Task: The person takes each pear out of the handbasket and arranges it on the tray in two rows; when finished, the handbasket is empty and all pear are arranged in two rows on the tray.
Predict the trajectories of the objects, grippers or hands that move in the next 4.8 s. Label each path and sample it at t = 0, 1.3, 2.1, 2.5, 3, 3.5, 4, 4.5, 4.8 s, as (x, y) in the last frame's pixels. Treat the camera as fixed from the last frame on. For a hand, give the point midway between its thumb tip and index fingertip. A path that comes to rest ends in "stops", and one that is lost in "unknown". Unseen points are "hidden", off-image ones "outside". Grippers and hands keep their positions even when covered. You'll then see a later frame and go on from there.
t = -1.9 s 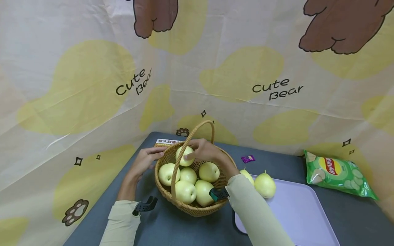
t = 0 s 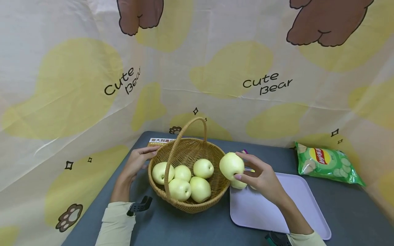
pale yellow pear: (231, 166) (267, 170) (281, 174) (280, 178) stops
right hand: (234, 165) (268, 172) (281, 173) (280, 177) (279, 179) (280, 177) (280, 177) (281, 177) (283, 176)

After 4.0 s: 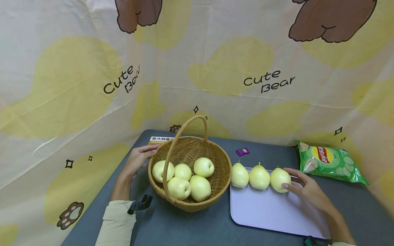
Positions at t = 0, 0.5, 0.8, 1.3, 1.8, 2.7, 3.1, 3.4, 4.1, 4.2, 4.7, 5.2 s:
right hand: (281, 176) (282, 176) (284, 175) (286, 172) (285, 171) (266, 169) (252, 164) (244, 161) (224, 155) (221, 155) (208, 150) (197, 147)

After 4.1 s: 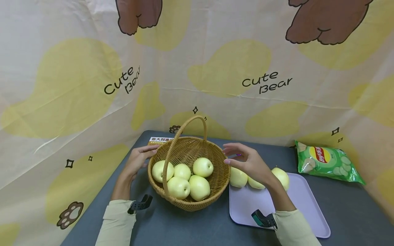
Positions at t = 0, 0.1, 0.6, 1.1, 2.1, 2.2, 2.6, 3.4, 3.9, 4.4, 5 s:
right hand: (223, 154) (219, 154) (207, 150) (196, 146) (176, 146) (175, 146) (171, 151) (161, 162) (160, 166) (157, 168) (156, 169)

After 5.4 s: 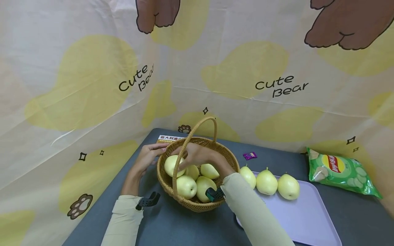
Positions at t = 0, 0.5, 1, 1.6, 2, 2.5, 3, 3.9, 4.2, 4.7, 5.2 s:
pale yellow pear: (175, 166) (183, 161) (195, 163) (213, 165) (230, 169) (248, 174) (262, 179) (288, 183) (297, 184) (308, 186) (314, 188)
right hand: (171, 164) (180, 161) (192, 161) (212, 163) (229, 168) (247, 173) (262, 178) (289, 183) (298, 183) (311, 184) (316, 186)

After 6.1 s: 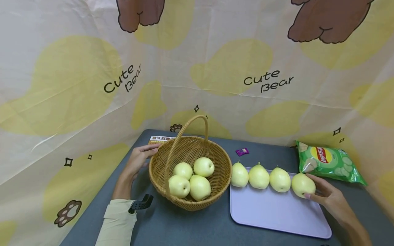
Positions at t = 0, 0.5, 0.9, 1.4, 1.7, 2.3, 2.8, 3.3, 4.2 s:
right hand: (303, 183) (305, 182) (305, 182) (305, 181) (306, 181) (312, 176) (295, 172) (269, 170) (226, 163)

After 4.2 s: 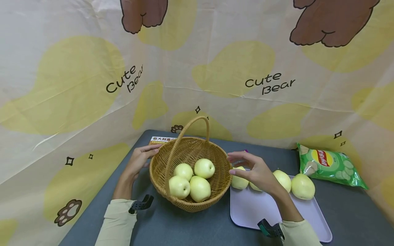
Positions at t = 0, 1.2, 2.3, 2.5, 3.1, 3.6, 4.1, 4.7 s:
right hand: (227, 164) (194, 153) (176, 155) (176, 156) (176, 163) (174, 173) (172, 180) (171, 185)

